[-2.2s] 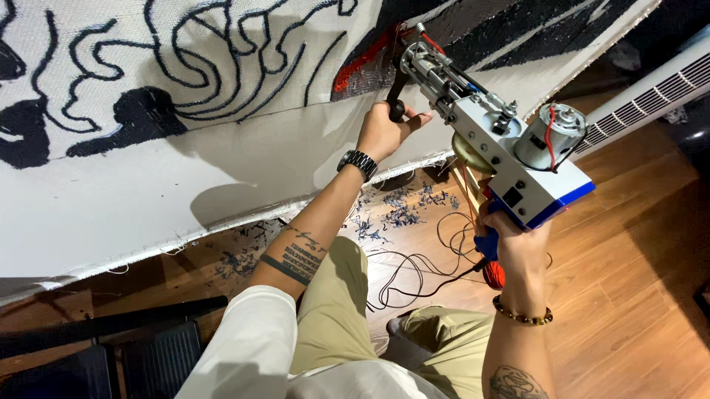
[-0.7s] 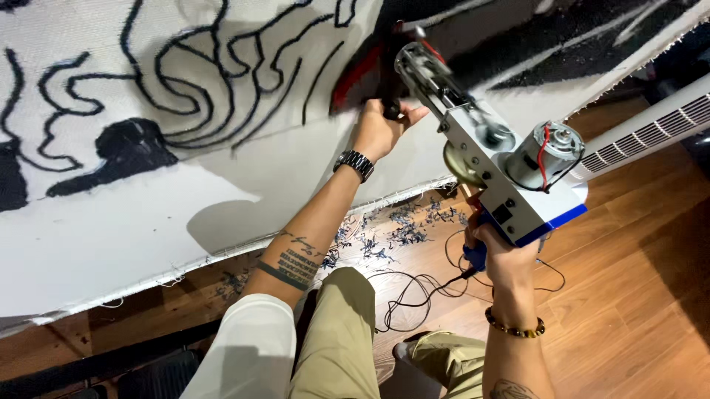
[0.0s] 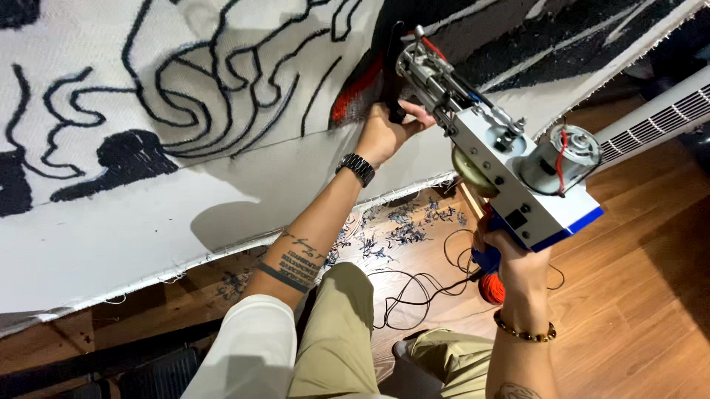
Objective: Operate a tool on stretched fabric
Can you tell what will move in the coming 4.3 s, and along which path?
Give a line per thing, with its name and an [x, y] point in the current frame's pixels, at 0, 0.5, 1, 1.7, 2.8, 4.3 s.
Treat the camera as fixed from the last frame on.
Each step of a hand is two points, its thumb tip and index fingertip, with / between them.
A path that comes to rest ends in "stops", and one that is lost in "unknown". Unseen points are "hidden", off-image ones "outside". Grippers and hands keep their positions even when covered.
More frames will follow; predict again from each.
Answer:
silver and blue tufting gun: [499, 163] [540, 205] [551, 200] [600, 222] [553, 215] [516, 175]
left hand: [430, 117]/[422, 115] [466, 163]/[466, 152] [471, 167]/[476, 148] [511, 190]/[506, 187] [450, 200]/[445, 201] [449, 148]/[445, 145]
right hand: [480, 233]/[478, 218] [536, 284]/[528, 282] [537, 287]/[534, 264] [581, 310]/[600, 270] [545, 311]/[550, 269] [502, 268]/[501, 231]

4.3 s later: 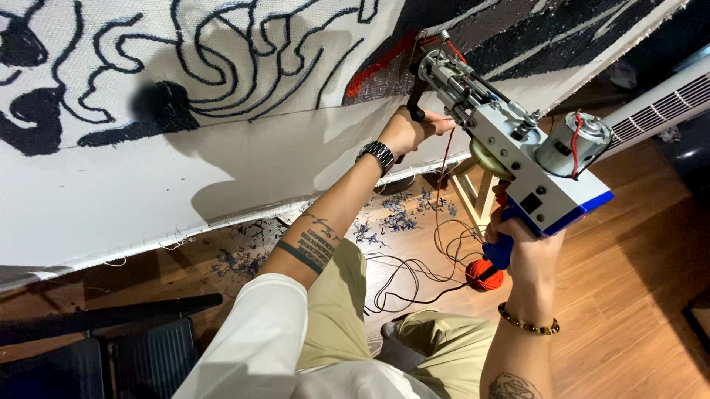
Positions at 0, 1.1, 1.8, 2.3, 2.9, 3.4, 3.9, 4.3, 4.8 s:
silver and blue tufting gun: [513, 149] [469, 137] [481, 133] [496, 131] [539, 158] [572, 186] [557, 186] [550, 182] [542, 175]
left hand: [453, 125]/[448, 124] [419, 95]/[404, 110] [412, 92]/[397, 107] [423, 81]/[409, 98] [467, 127]/[462, 131] [490, 150]/[484, 147] [473, 159]/[469, 155] [462, 160]/[459, 152] [460, 157]/[457, 152]
right hand: [497, 227]/[498, 193] [465, 197]/[486, 171] [464, 199]/[463, 198] [477, 191]/[478, 184] [522, 236]/[522, 219] [551, 266]/[544, 240] [543, 269]/[534, 237] [535, 267]/[527, 227] [529, 259]/[520, 222]

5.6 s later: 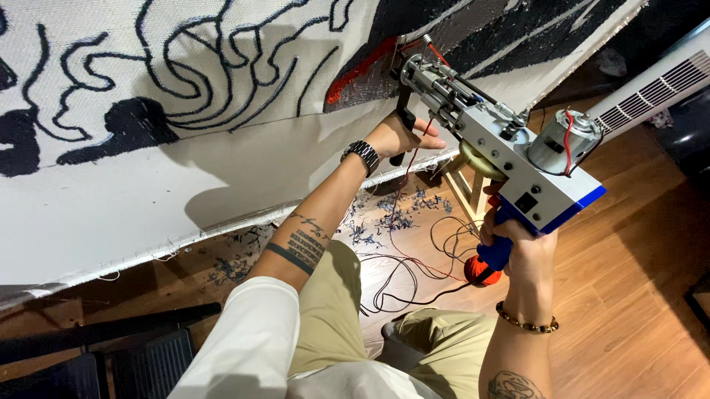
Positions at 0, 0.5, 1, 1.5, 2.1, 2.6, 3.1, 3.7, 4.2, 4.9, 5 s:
silver and blue tufting gun: [503, 151] [500, 149] [470, 127] [464, 122] [473, 119] [497, 125] [521, 145] [551, 172] [530, 165] [512, 147] [510, 145]
left hand: [445, 146]/[437, 134] [446, 144]/[438, 133] [420, 113]/[408, 109] [399, 96]/[386, 101] [415, 94]/[394, 98] [438, 107]/[434, 99] [450, 134]/[454, 118] [472, 147]/[464, 138] [454, 153]/[447, 142] [448, 148]/[444, 136] [447, 147]/[443, 135]
right hand: [493, 231]/[488, 191] [489, 227]/[487, 190] [463, 204]/[460, 196] [450, 188]/[452, 193] [461, 188]/[461, 171] [485, 198]/[487, 174] [511, 227]/[504, 188] [537, 255]/[527, 216] [524, 249]/[515, 224] [500, 225]/[502, 195] [499, 222]/[501, 190]

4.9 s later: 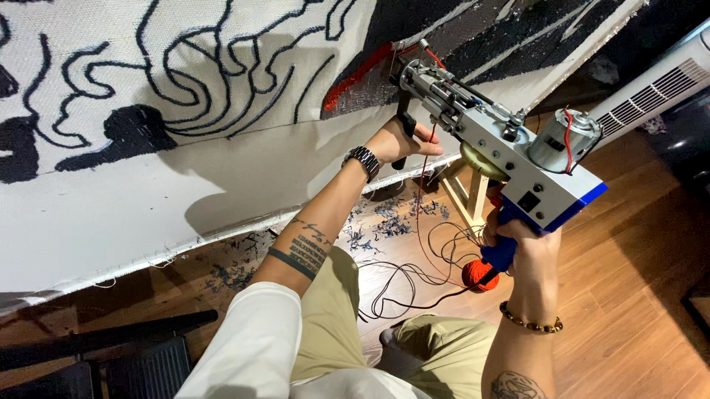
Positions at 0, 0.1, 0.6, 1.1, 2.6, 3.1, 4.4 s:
silver and blue tufting gun: [505, 151] [503, 149] [484, 134] [464, 125] [530, 156] [527, 161] [485, 124]
left hand: [443, 152]/[439, 140] [442, 151]/[438, 140] [433, 132]/[424, 122] [407, 111]/[393, 107] [457, 136]/[452, 129] [450, 150]/[449, 143] [438, 119]/[433, 113]
right hand: [494, 227]/[495, 198] [492, 225]/[494, 193] [472, 211]/[474, 180] [451, 191]/[450, 171] [516, 233]/[516, 209] [512, 237]/[516, 208] [475, 202]/[475, 171]

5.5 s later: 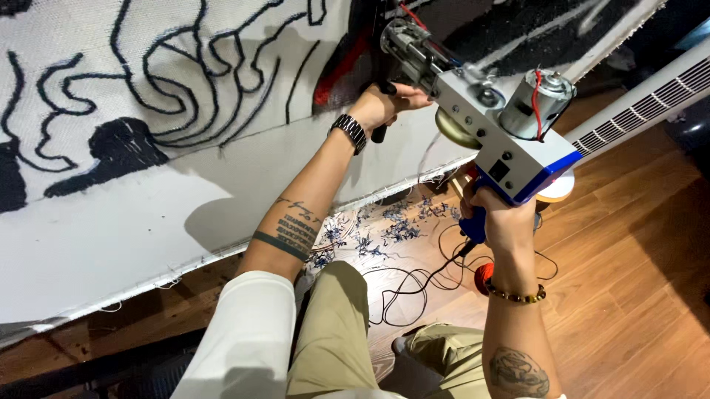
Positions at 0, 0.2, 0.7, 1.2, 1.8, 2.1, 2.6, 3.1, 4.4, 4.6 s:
silver and blue tufting gun: [479, 119] [486, 124] [535, 162] [556, 190] [529, 177] [521, 174] [512, 168] [508, 159] [471, 132] [475, 127]
left hand: [428, 106]/[422, 95] [429, 107]/[423, 98] [455, 143]/[450, 137] [469, 156]/[462, 151] [448, 164]/[439, 156] [449, 153]/[445, 151] [448, 151]/[441, 146] [448, 150]/[442, 144] [424, 110]/[416, 104] [424, 107]/[416, 100]
right hand: [468, 196]/[467, 180] [477, 203]/[478, 177] [529, 255]/[522, 222] [551, 286]/[535, 251] [520, 271]/[512, 226] [510, 263]/[498, 233] [501, 258]/[495, 211] [500, 249]/[496, 208] [462, 202]/[459, 177] [465, 200]/[463, 178]

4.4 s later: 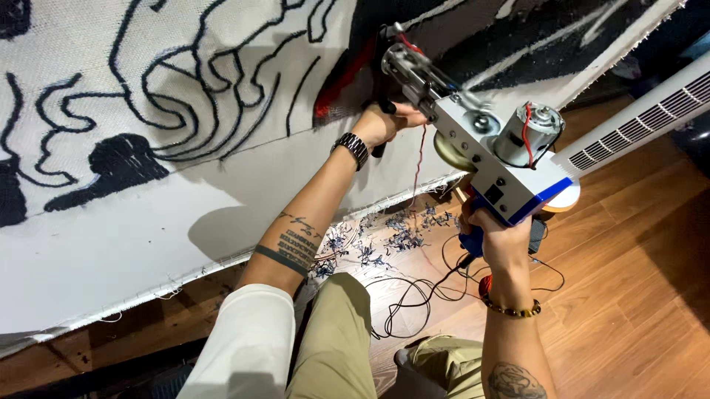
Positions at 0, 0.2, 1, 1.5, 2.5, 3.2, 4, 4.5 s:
silver and blue tufting gun: [477, 144] [481, 140] [523, 158] [559, 195] [520, 164] [488, 140] [494, 135] [538, 153]
left hand: [429, 121]/[421, 115] [429, 118]/[421, 111] [455, 141]/[451, 132] [470, 170]/[471, 161] [454, 159]/[452, 150] [435, 121]/[431, 115] [439, 115]/[432, 105] [437, 136]/[454, 133]
right hand: [469, 216]/[465, 191] [471, 215]/[469, 192] [515, 243]/[511, 216] [550, 285]/[538, 240] [513, 251]/[508, 216] [474, 213]/[474, 192] [485, 212]/[484, 189] [527, 241]/[518, 207]

